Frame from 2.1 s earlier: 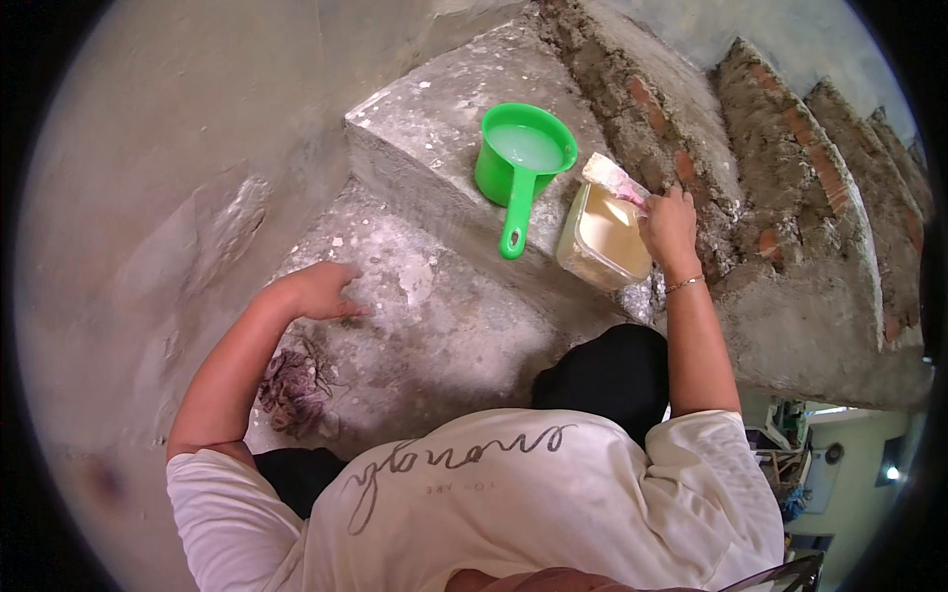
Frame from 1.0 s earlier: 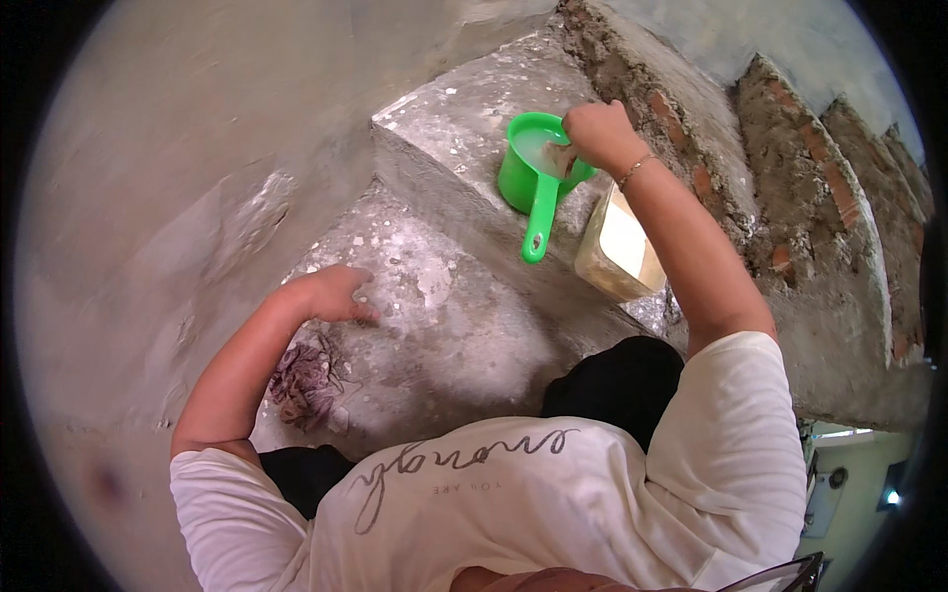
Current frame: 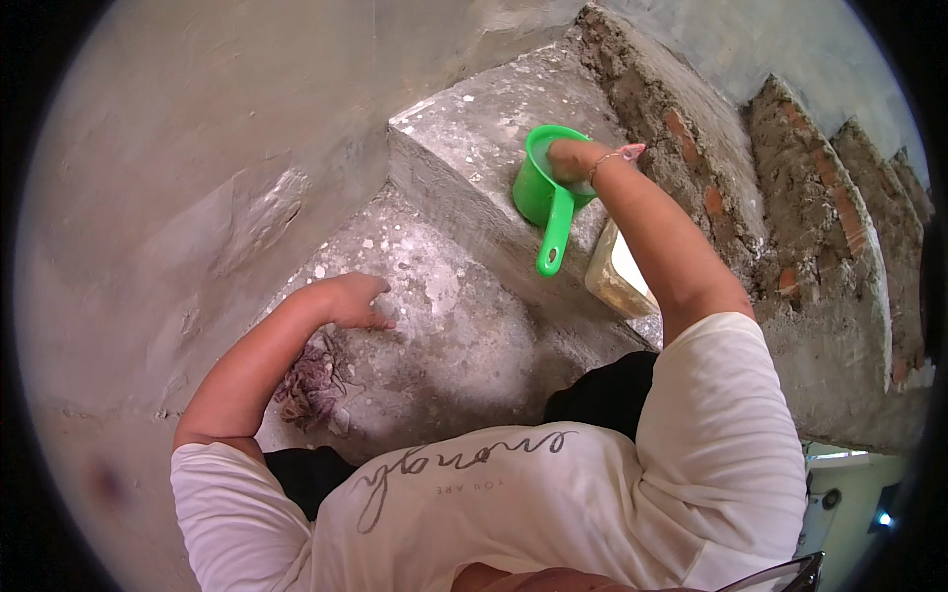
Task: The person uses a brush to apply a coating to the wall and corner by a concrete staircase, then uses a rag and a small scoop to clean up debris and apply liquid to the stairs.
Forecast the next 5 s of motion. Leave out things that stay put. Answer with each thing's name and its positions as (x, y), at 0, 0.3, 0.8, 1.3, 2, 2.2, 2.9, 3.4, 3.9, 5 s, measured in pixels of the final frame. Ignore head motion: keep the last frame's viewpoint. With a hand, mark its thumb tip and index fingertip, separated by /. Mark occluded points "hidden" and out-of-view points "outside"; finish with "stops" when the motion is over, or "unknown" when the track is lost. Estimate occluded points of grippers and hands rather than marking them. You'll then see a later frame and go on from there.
pink-handled paintbrush: (625, 152) (613, 151) (639, 162) (625, 149) (652, 149) (628, 149) (626, 156) (593, 169) (602, 171) (636, 169)
rectangular plastic tub of coating: (619, 274) (619, 274) (619, 274) (619, 274) (619, 274) (619, 274) (619, 274) (619, 274) (619, 274) (647, 254)
right hand: (562, 175)/(555, 172) (578, 172)/(565, 158) (562, 171)/(556, 162) (557, 178)/(553, 173) (554, 160)/(554, 150) (552, 156)/(553, 145) (555, 161)/(557, 159) (581, 144)/(577, 138) (603, 147)/(600, 138) (680, 267)/(691, 271)

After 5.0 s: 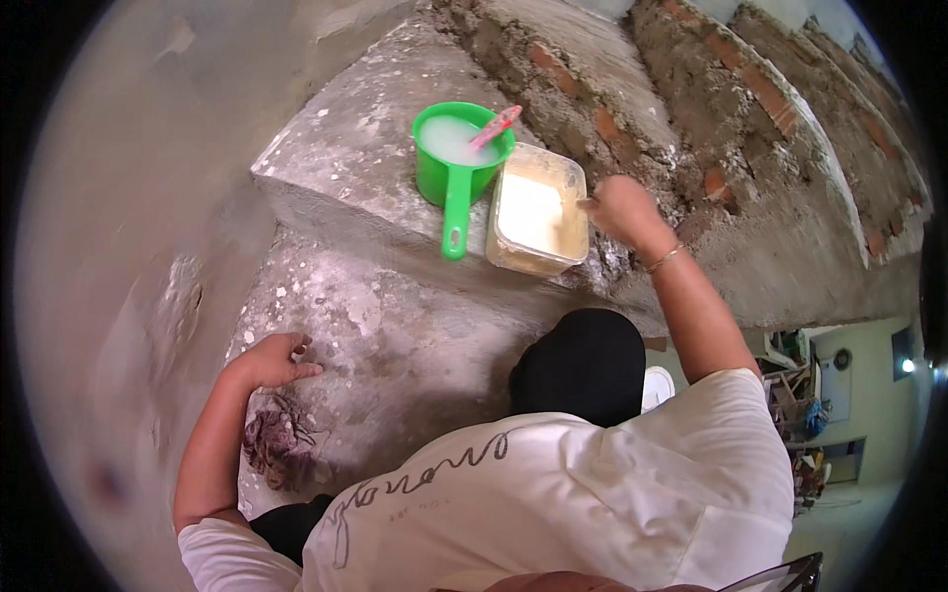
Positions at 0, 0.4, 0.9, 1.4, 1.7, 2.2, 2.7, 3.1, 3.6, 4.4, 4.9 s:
rectangular plastic tub of coating: (538, 210) (557, 209) (552, 222) stops
left hand: (318, 375)/(306, 343) (320, 370)/(307, 339) (312, 369)/(300, 340) (311, 370)/(296, 335) (303, 375)/(288, 342) (306, 372)/(293, 339) (246, 272)/(300, 294) (242, 232)/(300, 245) (246, 219)/(285, 213) (291, 295)/(283, 266) (253, 263)/(283, 293)
right hand: (590, 205)/(605, 204) (599, 192)/(599, 195) (571, 154)/(582, 149) (460, 142)/(456, 139) (462, 146)/(463, 143) (455, 145)/(465, 138) (468, 111)/(467, 119) (437, 102)/(434, 112) (273, 238)/(272, 243) (331, 269)/(328, 259) (297, 272)/(294, 253)

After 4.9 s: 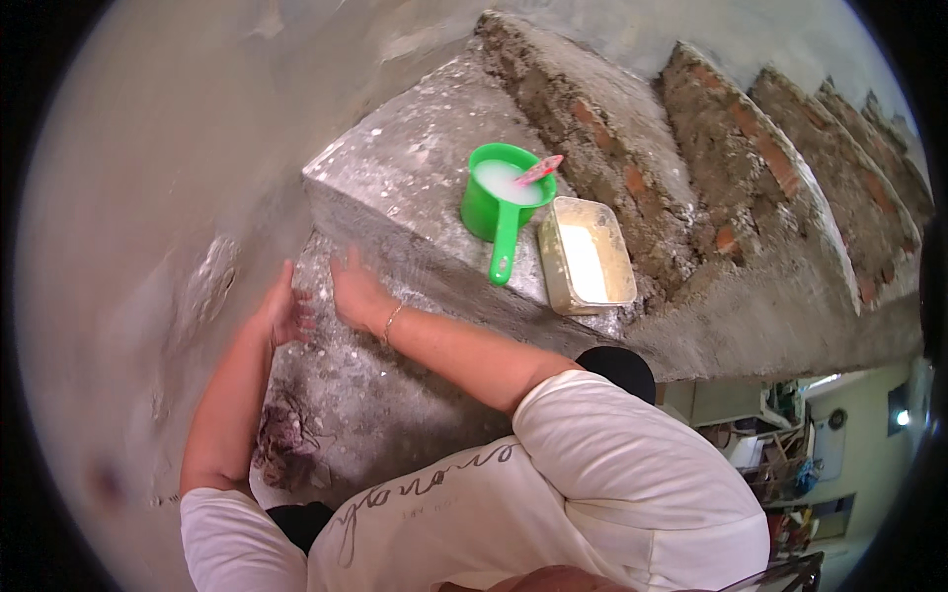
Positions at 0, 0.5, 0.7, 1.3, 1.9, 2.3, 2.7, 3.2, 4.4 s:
left hand: (290, 263)/(311, 299) (295, 292)/(287, 288) (302, 325)/(287, 298) (298, 337)/(292, 319) (291, 394)/(278, 351) (317, 396)/(302, 362) (315, 397)/(299, 365) (311, 397)/(294, 366) (276, 411)/(258, 387)
right hand: (334, 279)/(334, 261) (329, 302)/(331, 302) (346, 307)/(345, 306) (378, 326)/(375, 319) (466, 358)/(446, 330) (465, 356)/(449, 331) (465, 357)/(448, 332) (462, 356)/(447, 331) (458, 359)/(443, 335)

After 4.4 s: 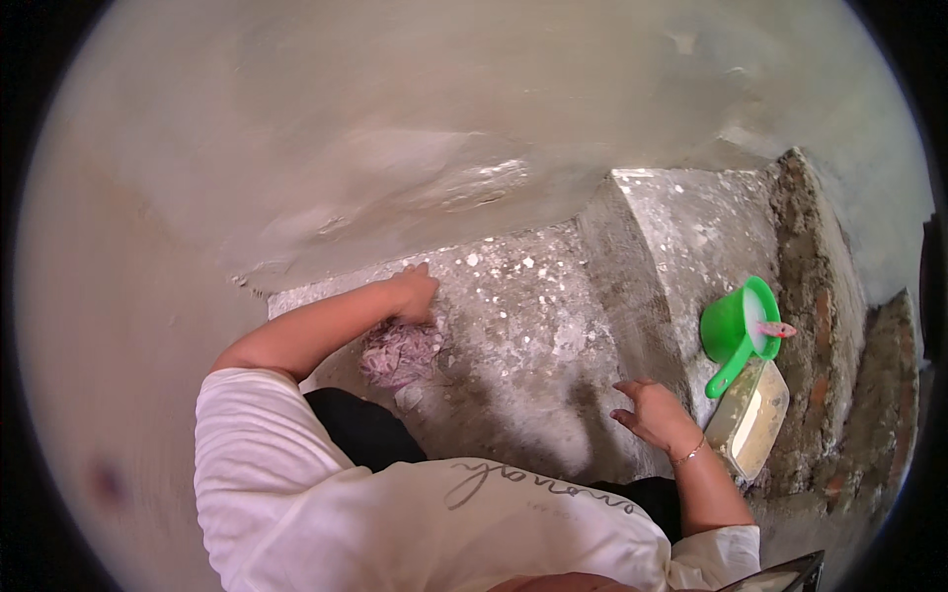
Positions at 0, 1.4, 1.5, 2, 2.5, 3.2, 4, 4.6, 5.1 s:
left hand: (429, 320)/(429, 290) (427, 331)/(438, 288) (422, 333)/(433, 288) (446, 331)/(461, 290) (441, 338)/(459, 298) (438, 345)/(456, 305) (436, 344)/(454, 309) (440, 347)/(457, 309) (439, 342)/(457, 301)
right hand: (618, 415)/(622, 388) (605, 394)/(616, 394) (598, 380)/(605, 379) (628, 372)/(629, 346) (621, 373)/(617, 339) (752, 312)/(760, 290) (783, 319)/(792, 312) (786, 314)/(787, 315) (793, 323)/(811, 304)

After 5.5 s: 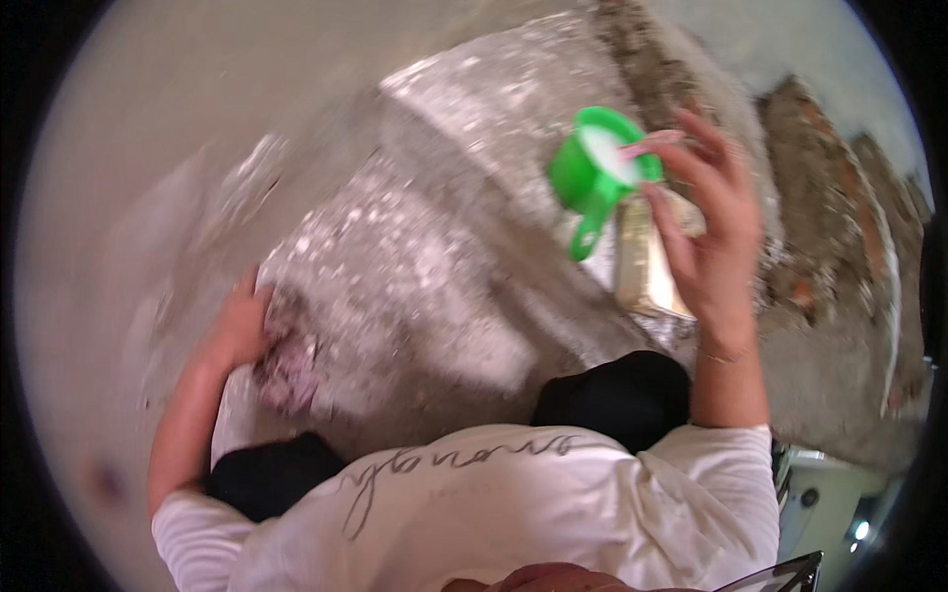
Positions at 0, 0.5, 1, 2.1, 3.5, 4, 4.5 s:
left hand: (280, 337)/(269, 286) (291, 296)/(293, 244) (351, 284)/(367, 243) (387, 259)/(403, 223) (318, 497)/(293, 436) (205, 507)/(195, 482) (179, 417)/(136, 316)
right hand: (658, 185)/(663, 144) (554, 307)/(547, 285) (525, 362)/(516, 342) (497, 375)/(492, 358) (574, 490)/(566, 477) unknown

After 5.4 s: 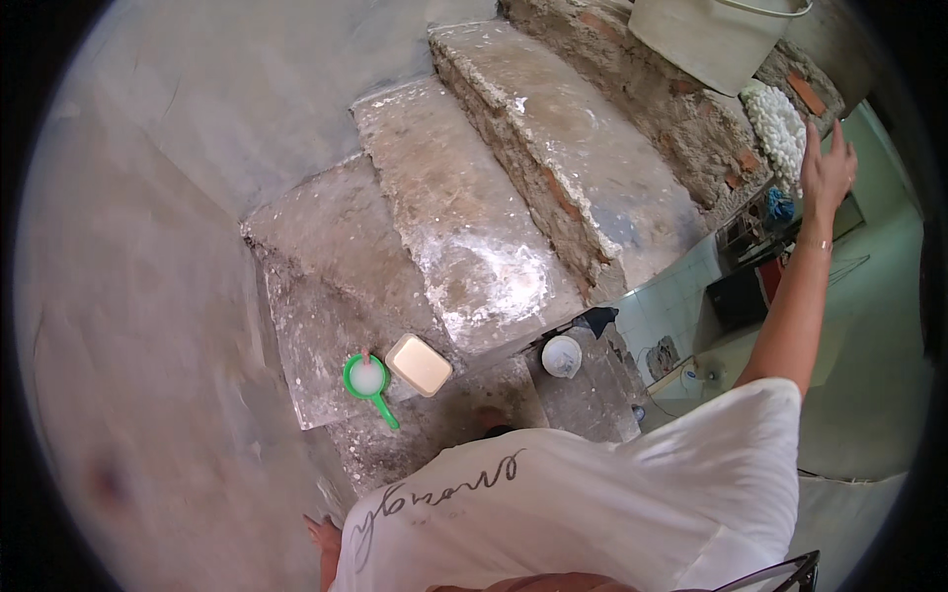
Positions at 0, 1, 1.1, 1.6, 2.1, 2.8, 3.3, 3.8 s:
white fluffy chenille towel: (776, 133) (866, 190) (871, 216) (664, 459) (480, 408) (515, 359) (524, 350) (486, 411)
left hand: (343, 524)/(325, 517) (350, 491)/(322, 477) (351, 488)/(323, 474) (359, 451)/(344, 437) (463, 342)/(500, 361) (480, 340)/(528, 336) (522, 445)/(519, 421) (493, 413)/(476, 413)
right hand: (813, 122)/(837, 117) (860, 197)/(869, 198) (863, 223)/(872, 225) (674, 444)/(678, 446) (461, 341)/(478, 350) (496, 357)/(528, 309) (530, 319)/(506, 316) (507, 384)/(484, 374)

